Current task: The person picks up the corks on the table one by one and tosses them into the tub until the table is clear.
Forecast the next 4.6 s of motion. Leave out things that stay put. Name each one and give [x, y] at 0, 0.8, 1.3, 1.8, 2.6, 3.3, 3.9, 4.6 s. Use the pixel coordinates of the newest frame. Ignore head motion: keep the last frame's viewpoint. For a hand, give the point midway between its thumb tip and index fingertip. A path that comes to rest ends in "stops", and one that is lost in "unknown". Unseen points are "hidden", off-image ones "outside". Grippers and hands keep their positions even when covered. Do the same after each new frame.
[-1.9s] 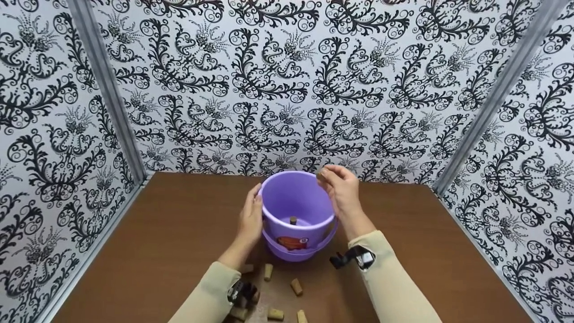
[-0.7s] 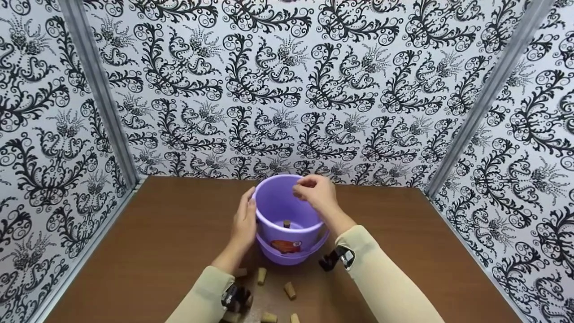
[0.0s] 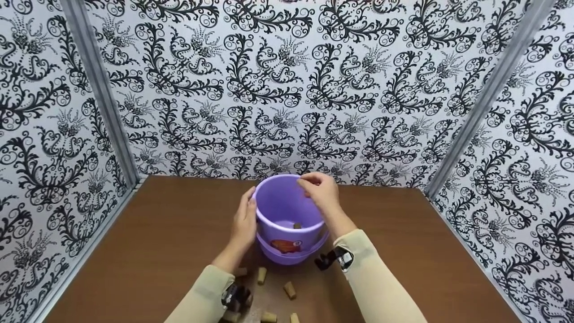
right hand: [300, 182] [331, 183] [332, 212] [319, 246] [300, 278] [288, 286] [286, 291] [290, 291]

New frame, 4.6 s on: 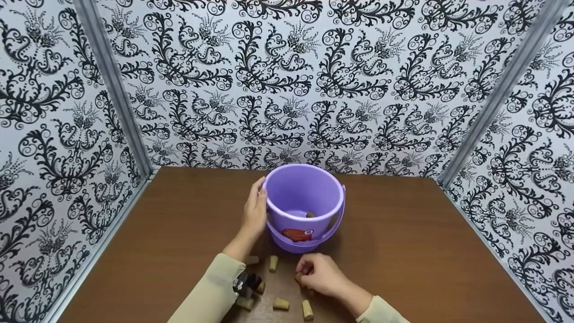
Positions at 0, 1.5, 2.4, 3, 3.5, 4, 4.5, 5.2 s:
tan cork: [300, 279] [303, 278] [309, 267] [314, 259] [320, 248] [317, 223] [312, 197] [310, 174]
right hand: [301, 278] [305, 277] [311, 268] [317, 260] [322, 248] [321, 223] [315, 198] [311, 173]

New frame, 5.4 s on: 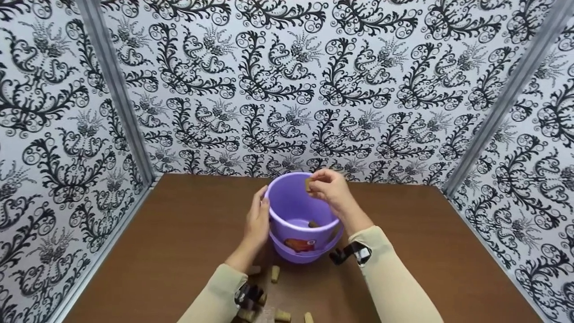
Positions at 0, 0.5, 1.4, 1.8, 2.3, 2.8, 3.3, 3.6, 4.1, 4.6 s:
right hand: [311, 186] [307, 193] [307, 190] [309, 189] [318, 179] [350, 174] [358, 199] [350, 220] [344, 248] [327, 264]

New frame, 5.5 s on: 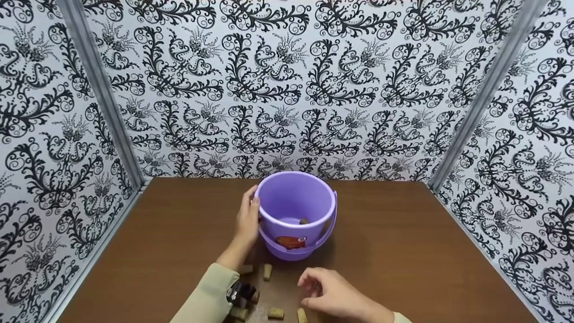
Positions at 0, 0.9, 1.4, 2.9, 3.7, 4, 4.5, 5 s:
tan cork: [302, 316] [302, 316] [301, 315] [301, 313] [312, 291] [319, 281] [333, 259] [341, 221]
right hand: [303, 299] [297, 309] [297, 314] [300, 320] [312, 296] [318, 285] [332, 262] [340, 223]

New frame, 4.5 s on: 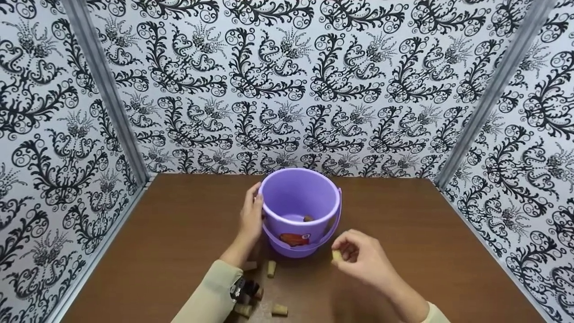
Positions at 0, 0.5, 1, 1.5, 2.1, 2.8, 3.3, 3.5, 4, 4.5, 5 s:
tan cork: [337, 257] [346, 219] [342, 189] [320, 179] [301, 187] hidden hidden hidden hidden hidden hidden
right hand: [336, 259] [344, 221] [342, 191] [321, 172] [300, 184] [298, 187] [300, 179] [302, 176] [328, 167] [366, 173] [337, 182]

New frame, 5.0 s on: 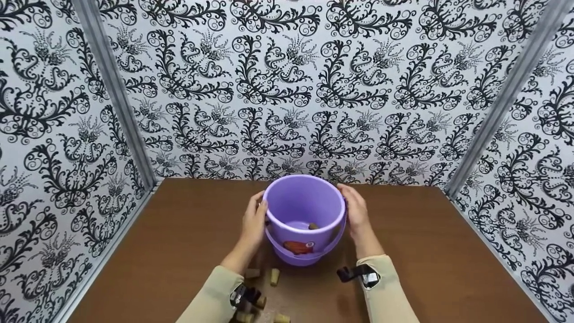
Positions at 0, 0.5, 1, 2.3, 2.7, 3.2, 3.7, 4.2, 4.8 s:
left hand: [267, 199] [268, 198] [262, 197] [262, 256] [263, 292] [261, 309] [261, 308] stops

